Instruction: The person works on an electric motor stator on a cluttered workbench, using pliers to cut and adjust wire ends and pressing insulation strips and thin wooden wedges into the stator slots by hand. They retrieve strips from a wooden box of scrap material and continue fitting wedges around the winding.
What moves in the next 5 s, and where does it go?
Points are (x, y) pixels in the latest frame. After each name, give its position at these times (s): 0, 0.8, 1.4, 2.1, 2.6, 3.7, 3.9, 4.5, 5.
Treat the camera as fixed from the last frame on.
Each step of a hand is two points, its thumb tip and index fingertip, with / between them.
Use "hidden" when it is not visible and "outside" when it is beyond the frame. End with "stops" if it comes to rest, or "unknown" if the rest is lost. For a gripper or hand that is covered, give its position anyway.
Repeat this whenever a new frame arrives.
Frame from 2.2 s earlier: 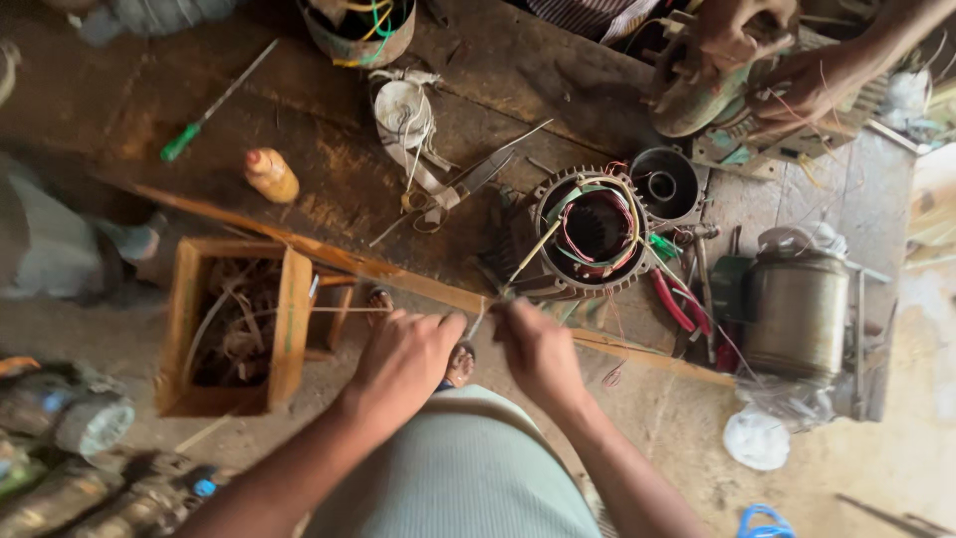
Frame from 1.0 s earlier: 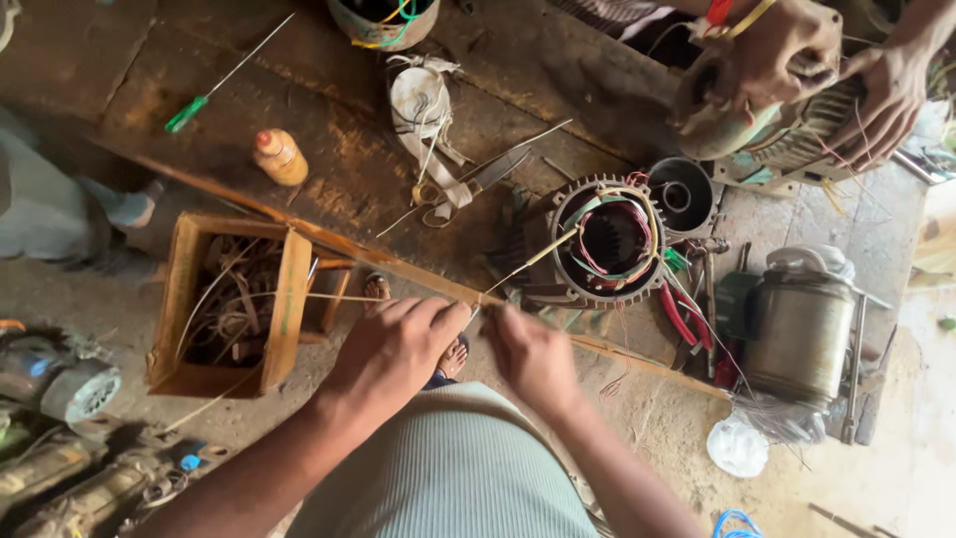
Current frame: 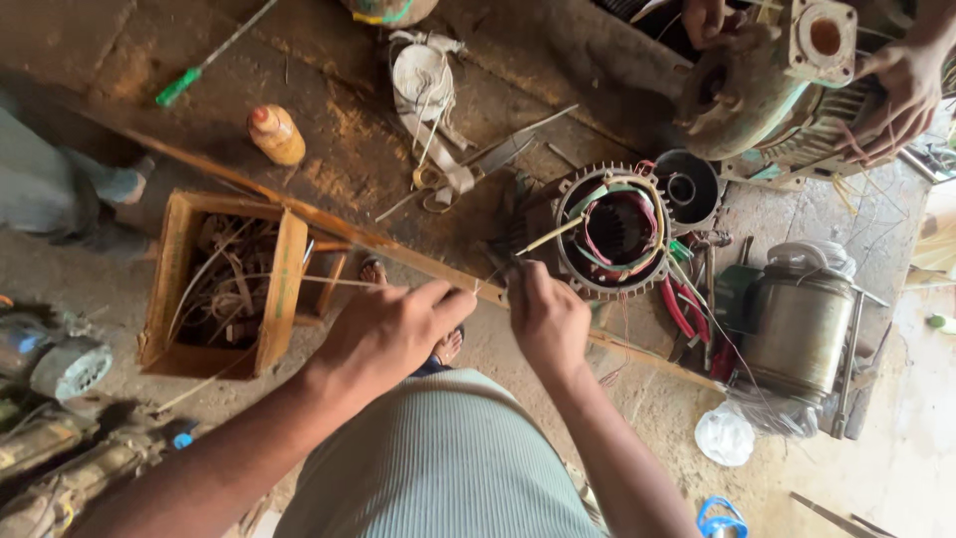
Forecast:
ribbed motor stator with windings: (606, 232) (606, 232) (606, 232) (606, 232) (606, 232) (615, 225) (588, 220) (612, 223) (611, 195)
small dark scraping blade: (512, 275) (536, 276) (513, 276) (537, 296) (509, 280) (704, 236) (651, 267) (642, 319) (630, 287)
left hand: (441, 310)/(451, 300) (476, 309)/(472, 312) (445, 308)/(459, 301) (460, 318)/(460, 305) (439, 322)/(444, 314) (606, 209)/(577, 155) (564, 165)/(577, 143) (667, 102)/(663, 166) (572, 264)/(566, 262)
right hand: (506, 285)/(517, 292) (541, 286)/(543, 278) (503, 290)/(515, 298) (549, 306)/(549, 295) (509, 299)/(515, 300) (696, 237)/(689, 218) (645, 272)/(656, 245) (633, 322)/(630, 299) (636, 308)/(626, 295)

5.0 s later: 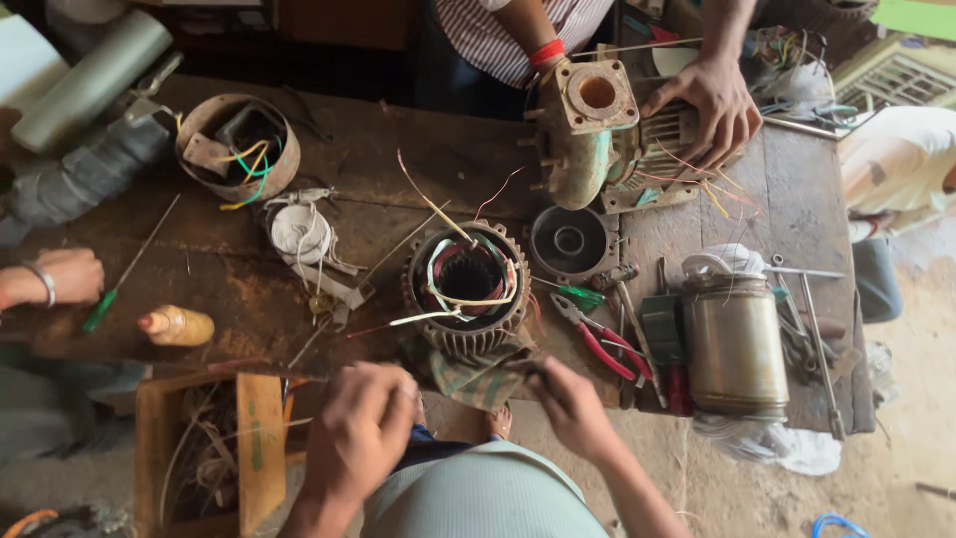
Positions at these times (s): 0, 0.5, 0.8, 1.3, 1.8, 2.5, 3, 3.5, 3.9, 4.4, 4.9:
small dark scraping blade: (520, 363) (494, 402) (448, 418) (437, 440) (440, 430) (428, 442) (438, 428) (442, 420) (453, 378) (456, 400) (456, 399)
left hand: (412, 379)/(406, 379) (410, 426)/(415, 414) (421, 461)/(426, 447) (412, 470)/(411, 460) (434, 472)/(417, 470) (433, 462)/(421, 457) (432, 470)/(420, 456) (438, 489)/(420, 468) (432, 484)/(426, 474) (433, 493)/(405, 470) (437, 491)/(419, 453)
right hand: (530, 383)/(519, 372) (502, 420)/(515, 417) (459, 433)/(462, 422) (453, 440)/(450, 422) (461, 431)/(446, 412) (450, 443)/(438, 427) (453, 425)/(449, 410) (459, 424)/(450, 405) (464, 402)/(471, 398) (473, 409)/(475, 411) (467, 400)/(476, 398)

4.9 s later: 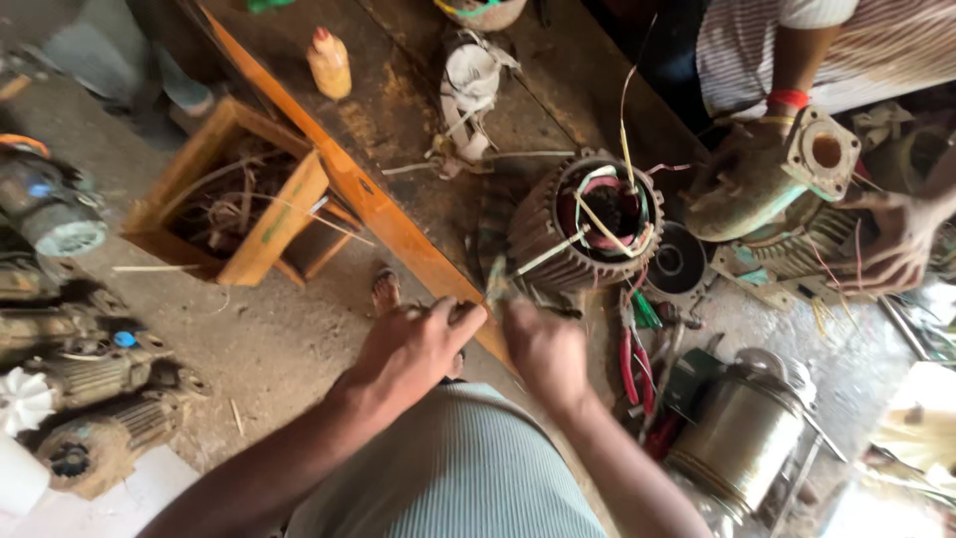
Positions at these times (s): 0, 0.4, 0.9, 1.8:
small dark scraping blade: (505, 303) (532, 284) (525, 287) (514, 291)

